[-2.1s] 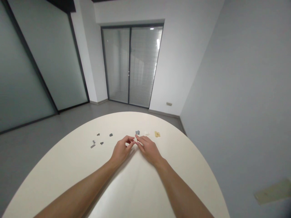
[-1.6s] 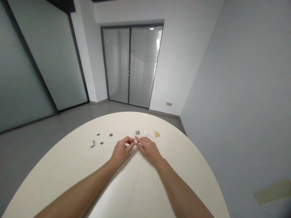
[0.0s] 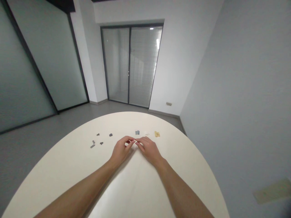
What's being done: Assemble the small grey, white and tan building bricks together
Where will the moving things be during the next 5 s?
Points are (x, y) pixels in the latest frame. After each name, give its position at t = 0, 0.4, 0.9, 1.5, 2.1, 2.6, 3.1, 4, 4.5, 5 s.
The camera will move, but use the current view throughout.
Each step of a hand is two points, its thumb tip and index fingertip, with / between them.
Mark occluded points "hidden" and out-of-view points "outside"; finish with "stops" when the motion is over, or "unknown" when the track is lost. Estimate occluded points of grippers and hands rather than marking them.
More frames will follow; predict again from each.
small white brick: (135, 141) (135, 141) (135, 141) (136, 141) (136, 142) (136, 142) (136, 141) (137, 140) (147, 139) (147, 136)
right hand: (136, 143)/(134, 141) (136, 143)/(135, 142) (136, 144)/(135, 141) (136, 143)/(136, 140) (135, 144)/(136, 142) (135, 144)/(136, 142) (136, 143)/(136, 142) (138, 141)/(137, 141) (149, 138)/(148, 139) (150, 136)/(149, 137)

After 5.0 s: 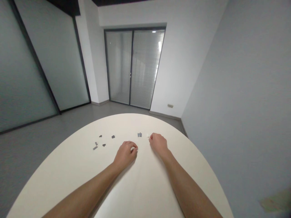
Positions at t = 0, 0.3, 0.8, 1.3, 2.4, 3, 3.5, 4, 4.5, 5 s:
small white brick: (149, 139) (150, 136) (149, 134) (149, 135) (143, 142) (141, 143) (140, 143) (140, 145) (138, 146) hidden
dark grey brick: (113, 137) (113, 137) (113, 137) (113, 137) (113, 137) hidden hidden (136, 148) stops
left hand: (136, 149)/(138, 149) (136, 149)/(138, 149) (136, 148)/(138, 149) (136, 149)/(138, 149) (136, 148)/(138, 149) (125, 142)/(121, 135) (128, 145)/(127, 136) (135, 150)/(141, 146) (134, 148)/(137, 145) (135, 147)/(136, 147)
right hand: (152, 139)/(152, 140) (152, 134)/(152, 134) (151, 134)/(151, 134) (150, 135)/(150, 135) (144, 141)/(143, 142) (142, 144)/(140, 143) (142, 144)/(140, 143) (141, 148)/(138, 147) stops

